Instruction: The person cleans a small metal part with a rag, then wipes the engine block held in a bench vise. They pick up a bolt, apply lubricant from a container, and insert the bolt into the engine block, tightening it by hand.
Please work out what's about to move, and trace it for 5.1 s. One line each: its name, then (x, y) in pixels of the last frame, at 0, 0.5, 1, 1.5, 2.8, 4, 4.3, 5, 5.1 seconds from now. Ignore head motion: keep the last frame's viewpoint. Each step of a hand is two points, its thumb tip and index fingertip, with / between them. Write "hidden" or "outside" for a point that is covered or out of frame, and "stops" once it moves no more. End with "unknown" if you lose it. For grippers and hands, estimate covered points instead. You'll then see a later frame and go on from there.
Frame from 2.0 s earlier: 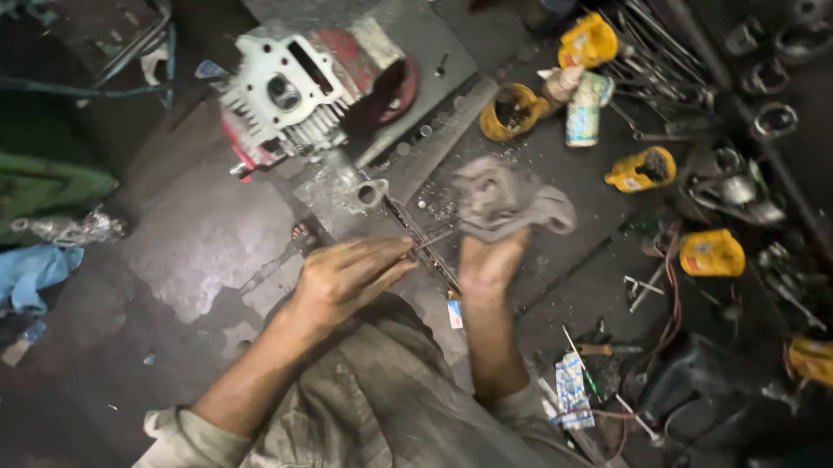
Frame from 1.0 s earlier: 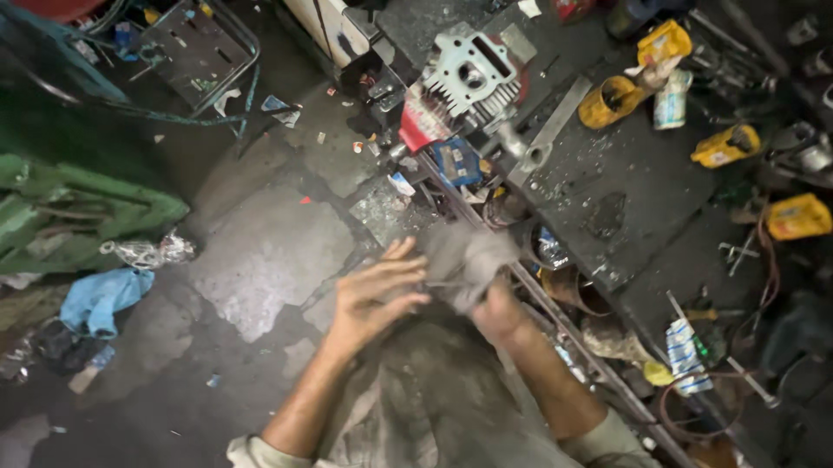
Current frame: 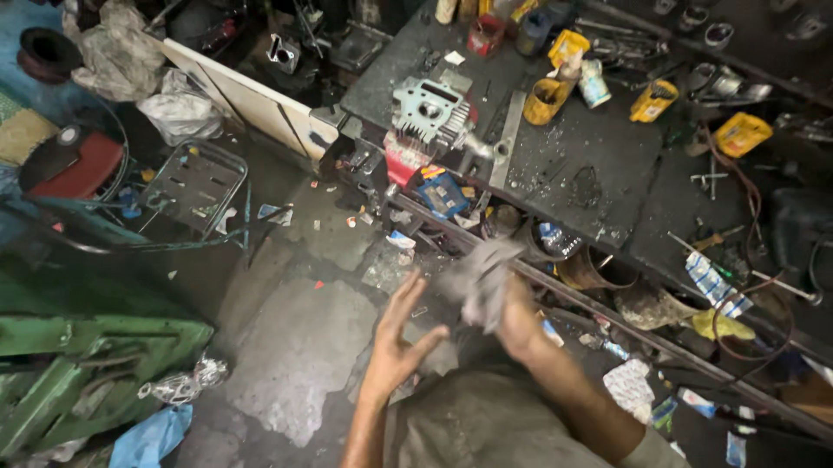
grey cloth rag: (482, 279) (480, 267) (577, 243) (538, 259) (556, 263) (523, 253) (515, 253) (479, 298) (480, 304)
small steel engine valve: hidden hidden hidden hidden (534, 262) (500, 262) (493, 266) (452, 301) (451, 290)
left hand: (437, 333)/(429, 290) (448, 295)/(446, 278) (460, 315)/(462, 303) (489, 281)/(479, 260) (537, 282)/(538, 279) (504, 288)/(505, 284) (499, 296)/(509, 293) (430, 293)/(434, 287) (444, 303)/(438, 281)
right hand: (486, 278)/(469, 280) (492, 261)/(481, 255) (592, 235)/(574, 230) (543, 261)/(532, 248) (540, 287)/(535, 282) (506, 285)/(494, 256) (509, 275)/(493, 252) (521, 270)/(487, 255) (519, 276)/(490, 262)

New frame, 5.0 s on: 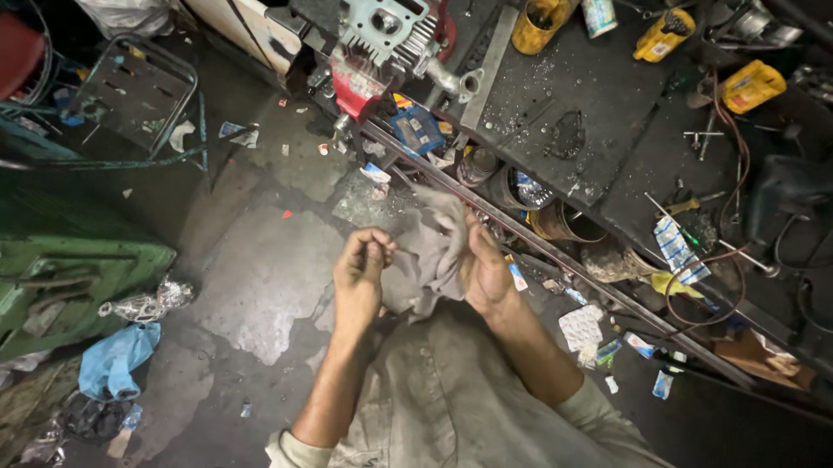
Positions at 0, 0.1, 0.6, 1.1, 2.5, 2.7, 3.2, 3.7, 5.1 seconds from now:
grey cloth rag: (432, 250) (433, 256) (436, 239) (432, 250) (414, 252) (415, 251) (434, 246) (384, 219) (646, 217)
left hand: (381, 241)/(386, 234) (395, 253)/(391, 229) (384, 245)/(380, 244) (418, 253)/(415, 221) (399, 231)/(401, 226) (406, 239)/(409, 232) (402, 201)/(397, 175) (448, 223)/(460, 210) (421, 296)/(420, 297)
right hand: (479, 224)/(447, 204) (478, 230)/(450, 212) (494, 220)/(490, 209) (474, 236)/(470, 218) (435, 257)/(437, 233) (451, 268)/(449, 247) (430, 225)/(411, 222) (435, 235)/(431, 213) (789, 198)/(779, 201)

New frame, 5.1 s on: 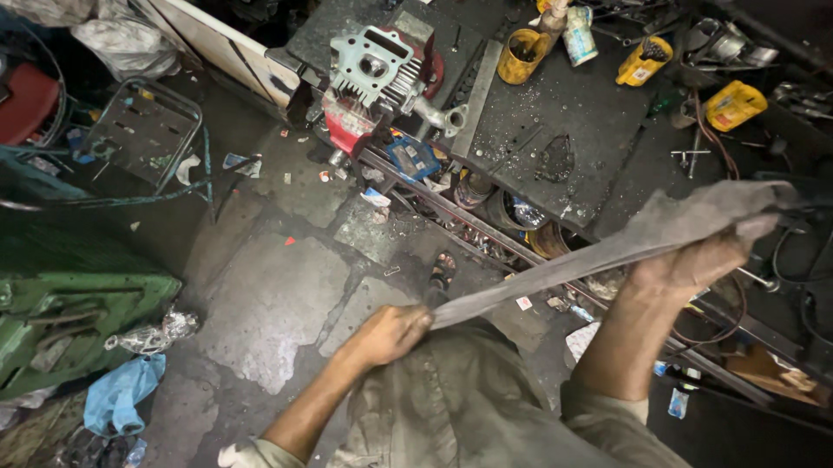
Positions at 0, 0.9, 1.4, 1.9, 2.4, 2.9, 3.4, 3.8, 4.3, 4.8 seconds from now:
grey cloth rag: (638, 238) (403, 265) (435, 259) (491, 235) (450, 308) (469, 261) (508, 204) (510, 187) (526, 202) (555, 219)
small steel engine valve: hidden (473, 256) (459, 258) (394, 290) (438, 298) (471, 243) (518, 188) (528, 162) (462, 88) (412, 34)
left hand: (421, 322)/(420, 323) (473, 294)/(469, 285) (457, 305)/(468, 300) (375, 310)/(377, 321) (439, 331)/(434, 330) (475, 285)/(482, 277) (519, 221)/(524, 211) (534, 205)/(547, 187) (514, 204)/(533, 200) (412, 33)/(412, 22)
right hand: (776, 216)/(766, 220) (489, 287)/(478, 249) (469, 267)/(458, 247) (543, 244)/(507, 214) (474, 306)/(452, 293) (479, 273)/(468, 272) (526, 212)/(509, 200) (527, 195)/(515, 186) (534, 194)/(502, 192) (580, 195)/(549, 190)

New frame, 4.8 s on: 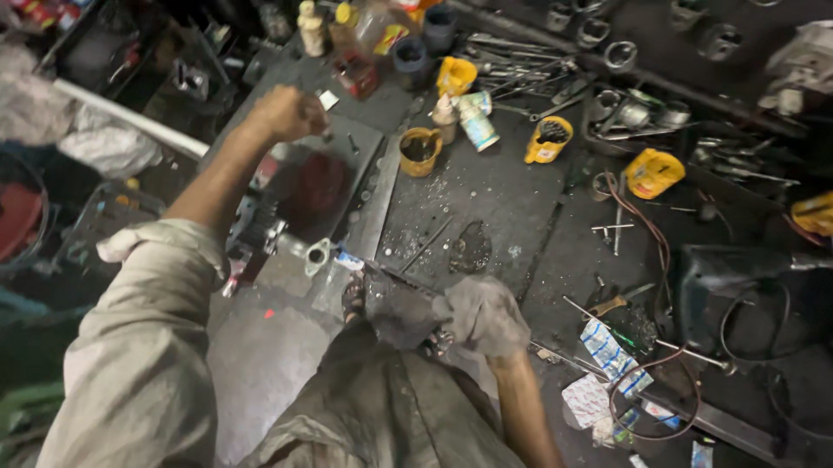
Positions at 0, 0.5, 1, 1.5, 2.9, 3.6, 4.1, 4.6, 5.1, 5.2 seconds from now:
grey cloth rag: (475, 316) (462, 330) (362, 270) (305, 228) (299, 230) (370, 267) (290, 285) (341, 272) (311, 265) (303, 268)
left hand: (325, 135)/(324, 124) (329, 126)/(329, 120) (166, 164)/(152, 150) (278, 325)/(271, 317) (261, 285)/(252, 277) (316, 317)/(315, 292) (292, 306)/(290, 295) (313, 344)/(302, 330) (307, 308)/(315, 297) (305, 300)/(314, 289)
right hand: (495, 290)/(469, 281) (480, 319)/(465, 302) (356, 280)/(345, 263) (330, 245)/(307, 229) (303, 234)/(307, 229) (416, 260)/(392, 257) (292, 301)/(286, 258) (357, 231)/(335, 228) (325, 242)/(292, 221) (321, 243)/(286, 224)

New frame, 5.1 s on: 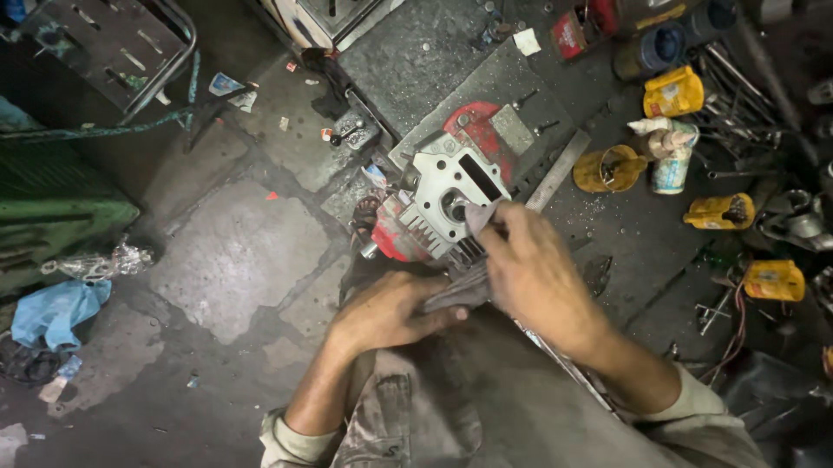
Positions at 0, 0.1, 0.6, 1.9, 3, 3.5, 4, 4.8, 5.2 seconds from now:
grey cloth rag: (471, 273) (461, 273) (477, 273) (457, 262) (480, 256) (465, 274) (478, 240) (474, 276) (476, 268)
left hand: (459, 322)/(453, 300) (462, 316)/(458, 293) (469, 316)/(463, 275) (442, 302)/(441, 268) (435, 293)/(440, 273) (418, 296)/(424, 279) (427, 300)/(433, 283) (439, 309)/(442, 289) (447, 300)/(449, 284)
right hand: (495, 255)/(470, 217) (489, 252)/(460, 216) (499, 231)/(465, 216) (489, 223)/(473, 198) (503, 215)/(471, 195) (498, 223)/(498, 215) (481, 211)/(455, 197) (494, 226)/(470, 206) (496, 225)/(467, 205)

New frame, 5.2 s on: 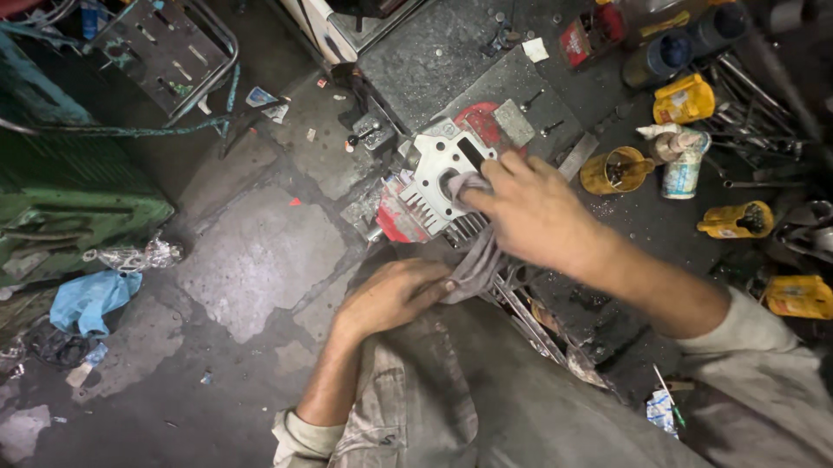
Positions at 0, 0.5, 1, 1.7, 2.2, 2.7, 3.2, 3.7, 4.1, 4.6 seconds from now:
grey cloth rag: (476, 260) (475, 266) (491, 276) (594, 222) stops
finned aluminium engine cylinder head: (448, 179) (448, 179) (448, 179) (448, 179) (438, 173) (436, 163) (532, 261) (604, 283) (497, 216) (488, 183)
steel vise handle: (375, 234) (375, 234) (375, 234) (375, 234) (369, 233) (399, 266) (389, 276) (319, 186) (309, 188) (302, 177)
left hand: (447, 291)/(451, 277) (446, 296)/(450, 278) (460, 347)/(482, 287) (349, 224)/(336, 184) (365, 184)/(362, 190) (396, 231)/(401, 243) (361, 208)/(290, 165) (354, 174)/(358, 162) (363, 185)/(372, 173) (367, 190)/(378, 178)
right hand: (496, 216)/(468, 195) (486, 209)/(478, 199) (499, 327)/(488, 273) (540, 255)/(522, 216) (460, 217)/(453, 200) (460, 209)/(451, 193) (582, 292)/(562, 263) (654, 241)/(611, 212) (523, 120)/(499, 144) (476, 90)/(467, 124)

